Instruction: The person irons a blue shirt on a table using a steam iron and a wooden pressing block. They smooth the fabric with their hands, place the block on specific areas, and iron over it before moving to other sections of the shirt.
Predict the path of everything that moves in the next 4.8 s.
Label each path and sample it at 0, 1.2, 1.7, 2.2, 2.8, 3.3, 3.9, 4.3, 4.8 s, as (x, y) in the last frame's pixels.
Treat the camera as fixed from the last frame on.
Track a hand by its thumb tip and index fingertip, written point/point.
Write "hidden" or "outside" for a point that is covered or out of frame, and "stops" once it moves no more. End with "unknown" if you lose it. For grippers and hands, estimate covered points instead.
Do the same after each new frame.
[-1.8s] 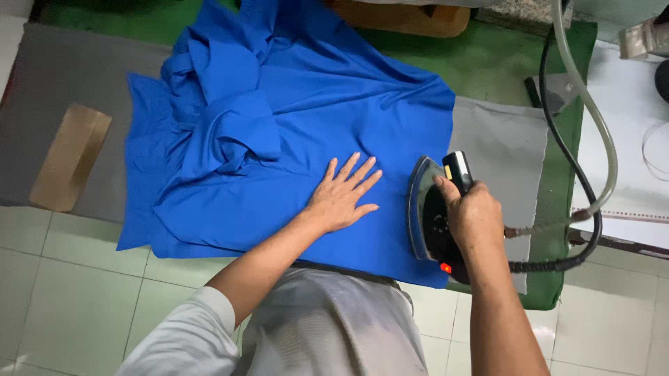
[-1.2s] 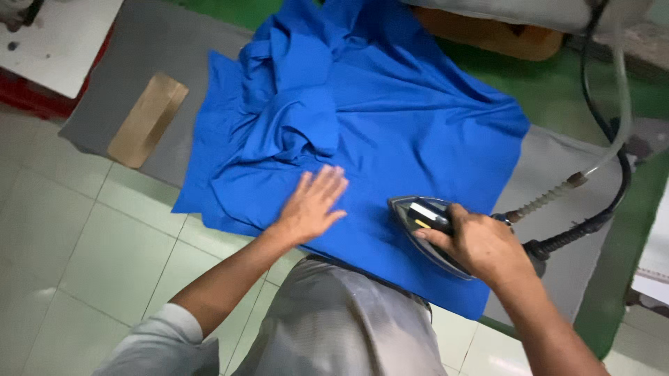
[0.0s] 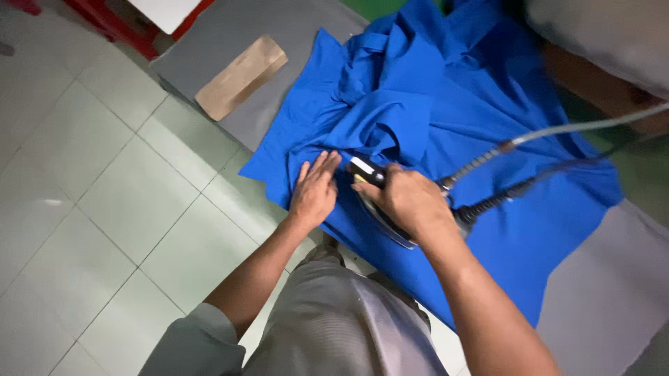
black steam iron: (391, 207) (494, 299) (486, 263) (500, 264) (534, 240) (522, 277) (570, 264) (572, 255) (556, 282)
left hand: (331, 183)/(339, 158) (442, 208)/(468, 200) (476, 169)/(494, 173) (531, 193)/(546, 202) (482, 181)/(503, 178) (604, 207)/(600, 211) (632, 192)/(656, 190) (505, 214)/(527, 190) (522, 226)/(544, 202)
right hand: (360, 184)/(390, 188) (490, 279)/(509, 296) (490, 238)/(495, 262) (503, 242)/(507, 263) (557, 203)/(554, 228) (532, 247)/(529, 272) (594, 226)/(583, 253) (615, 219)/(601, 251) (609, 253)/(590, 287)

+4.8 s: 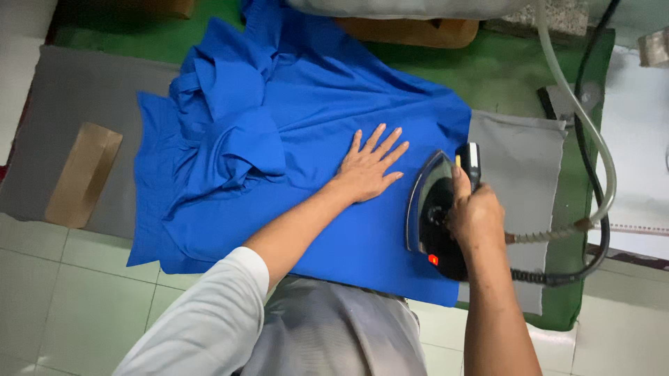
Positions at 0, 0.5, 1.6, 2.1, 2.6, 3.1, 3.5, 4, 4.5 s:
black steam iron: (439, 211) (443, 229) (458, 177) (457, 163) (439, 210) (381, 222) (373, 229) (352, 215) (328, 210)
left hand: (400, 175)/(407, 145) (433, 156)/(450, 153) (415, 156)/(435, 128) (442, 295)/(454, 257) (434, 321)/(447, 304) (335, 217)/(324, 177) (327, 213)/(319, 172) (282, 195)/(280, 180) (267, 191)/(263, 166)
right hand: (457, 167)/(469, 199) (465, 189)/(467, 219) (482, 126)/(490, 158) (478, 110)/(488, 142) (448, 158)/(459, 185) (369, 189)/(390, 208) (356, 213)/(383, 217) (327, 206)/(356, 201) (301, 198)/(332, 194)

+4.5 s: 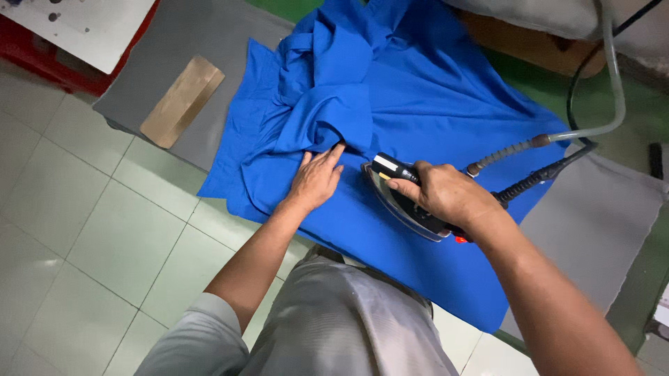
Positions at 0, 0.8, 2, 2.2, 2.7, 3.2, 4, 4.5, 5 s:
black steam iron: (412, 201) (379, 190) (406, 208) (404, 200) (382, 191) (383, 197) (469, 192) (464, 220) (435, 222)
left hand: (341, 166)/(345, 142) (330, 172)/(331, 139) (344, 170)/(356, 157) (345, 169)/(354, 155) (325, 148)/(334, 143) (333, 176)/(346, 156) (394, 220)/(386, 181) (383, 210)/(376, 175) (376, 204)/(378, 174)
right hand: (392, 182)/(417, 187) (359, 165)/(385, 174) (387, 196)/(413, 191) (388, 182)/(415, 181) (360, 173)/(388, 173) (358, 183)/(388, 178) (470, 181)/(485, 170) (467, 223)/(478, 206) (436, 227)/(447, 206)

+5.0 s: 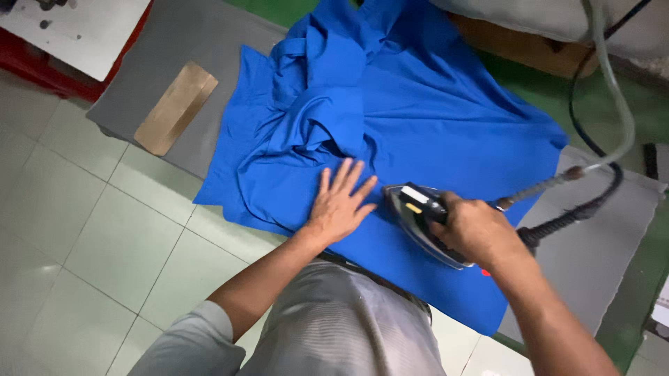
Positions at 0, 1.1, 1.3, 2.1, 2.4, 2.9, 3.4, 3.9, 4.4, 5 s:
black steam iron: (433, 226) (411, 214) (393, 224) (424, 228) (497, 244) (520, 248) (557, 279) (600, 297) (548, 242) (540, 187)
wooden pressing block: (176, 109) (176, 109) (176, 109) (176, 109) (182, 111) (407, 203) (449, 213) (471, 234) (426, 247) (426, 247)
left hand: (374, 207)/(375, 178) (356, 215)/(358, 171) (327, 207)/(323, 170) (204, 121)/(184, 99) (198, 114)/(178, 86) (410, 227)/(433, 208) (459, 240)/(486, 211) (492, 257)/(496, 219) (464, 185)/(466, 177) (485, 228)/(485, 208)
right hand: (434, 231)/(445, 210) (379, 213)/(416, 204) (361, 220)/(398, 223) (410, 212)/(444, 220) (498, 216)/(522, 239) (527, 216)/(552, 234) (566, 252)/(586, 273) (615, 265)/(599, 283) (557, 208)/(553, 228) (516, 174)/(531, 170)

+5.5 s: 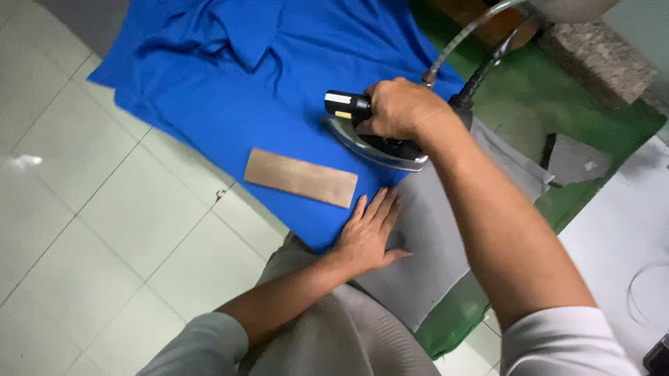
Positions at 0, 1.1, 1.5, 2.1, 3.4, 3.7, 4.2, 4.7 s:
black steam iron: (378, 136) (419, 167) (407, 161) (381, 147) (428, 166) (423, 164) (463, 216) (482, 228)
wooden pressing block: (301, 178) (301, 178) (301, 178) (301, 178) (300, 180) (336, 164) (402, 171) (437, 151)
left hand: (412, 257)/(399, 203) (403, 273)/(394, 220) (402, 272)/(395, 221) (408, 234)/(398, 210) (305, 208)/(335, 178) (355, 173)/(353, 135) (428, 178)/(438, 138) (464, 156)/(471, 116)
right hand: (358, 131)/(370, 118) (411, 174)/(418, 155) (397, 166)/(406, 148) (376, 142)/(382, 129) (415, 175)/(425, 156) (421, 153)/(432, 143) (479, 174)/(477, 204) (539, 201)/(518, 218)

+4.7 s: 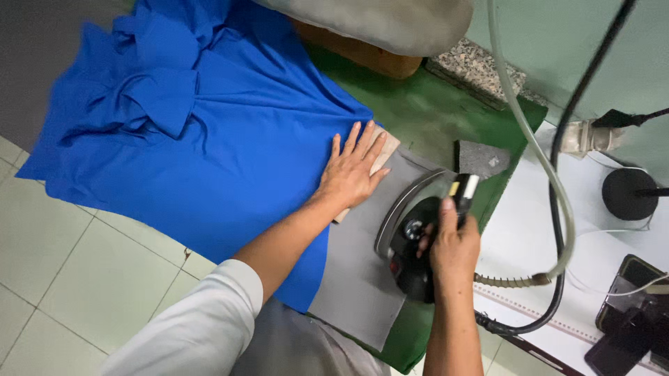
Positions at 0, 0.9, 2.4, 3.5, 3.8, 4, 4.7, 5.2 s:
black steam iron: (422, 232) (439, 216) stops
wooden pressing block: (360, 173) (379, 180) outside stops
blue shirt: (209, 141) (209, 141) (209, 141) (224, 143) (219, 153) (204, 149) (218, 143) (231, 149)
left hand: (386, 172)/(383, 136) (388, 201)/(400, 163) (121, 170)/(126, 155) (84, 197)/(90, 196) (94, 242)/(95, 219) (127, 184)/(132, 173) (141, 147)/(153, 125) (194, 144)/(191, 123)
right hand: (448, 201)/(439, 219) (387, 253)/(412, 243) (368, 233)/(376, 247) (310, 281)/(318, 292) unknown

